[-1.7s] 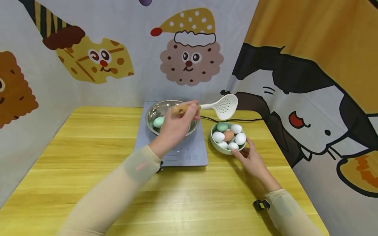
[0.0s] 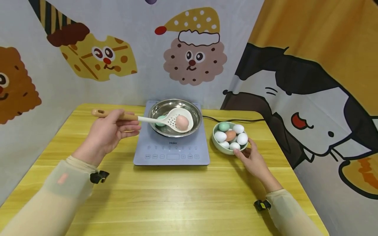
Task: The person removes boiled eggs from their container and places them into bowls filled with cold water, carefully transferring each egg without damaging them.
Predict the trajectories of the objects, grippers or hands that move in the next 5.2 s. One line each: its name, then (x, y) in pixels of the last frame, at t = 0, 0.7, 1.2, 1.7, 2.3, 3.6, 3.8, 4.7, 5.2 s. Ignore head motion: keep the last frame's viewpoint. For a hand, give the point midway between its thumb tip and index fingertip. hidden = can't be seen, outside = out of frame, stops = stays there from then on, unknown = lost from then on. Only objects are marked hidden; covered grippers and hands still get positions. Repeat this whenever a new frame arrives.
white slotted spoon with wooden handle: (146, 119) (147, 119) (184, 115) (198, 116) (210, 121) (186, 107) (162, 106) (154, 113) (156, 117)
light brown egg: (182, 122) (183, 118) (213, 118) (222, 119) (238, 127) (231, 143) stops
mint green egg: (161, 121) (161, 121) (161, 121) (161, 121) (161, 121) (161, 121) (161, 121) (172, 125) (185, 129)
left hand: (132, 112) (132, 111) (167, 108) (186, 109) (200, 115) (174, 105) (153, 108) (148, 115) (146, 110)

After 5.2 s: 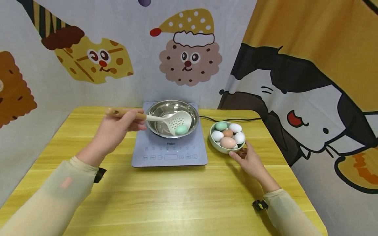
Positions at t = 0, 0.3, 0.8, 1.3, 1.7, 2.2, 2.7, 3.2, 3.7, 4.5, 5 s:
white slotted spoon with wooden handle: (152, 118) (146, 119) (141, 116) (181, 111) (201, 114) (206, 110) (187, 103) (126, 110) (91, 126) (103, 133) (108, 133)
mint green egg: (182, 130) (185, 126) (177, 118) (212, 116) (227, 123) (233, 132) stops
left hand: (142, 112) (130, 112) (125, 110) (166, 104) (193, 109) (200, 107) (176, 101) (105, 111) (68, 131) (89, 141) (93, 141)

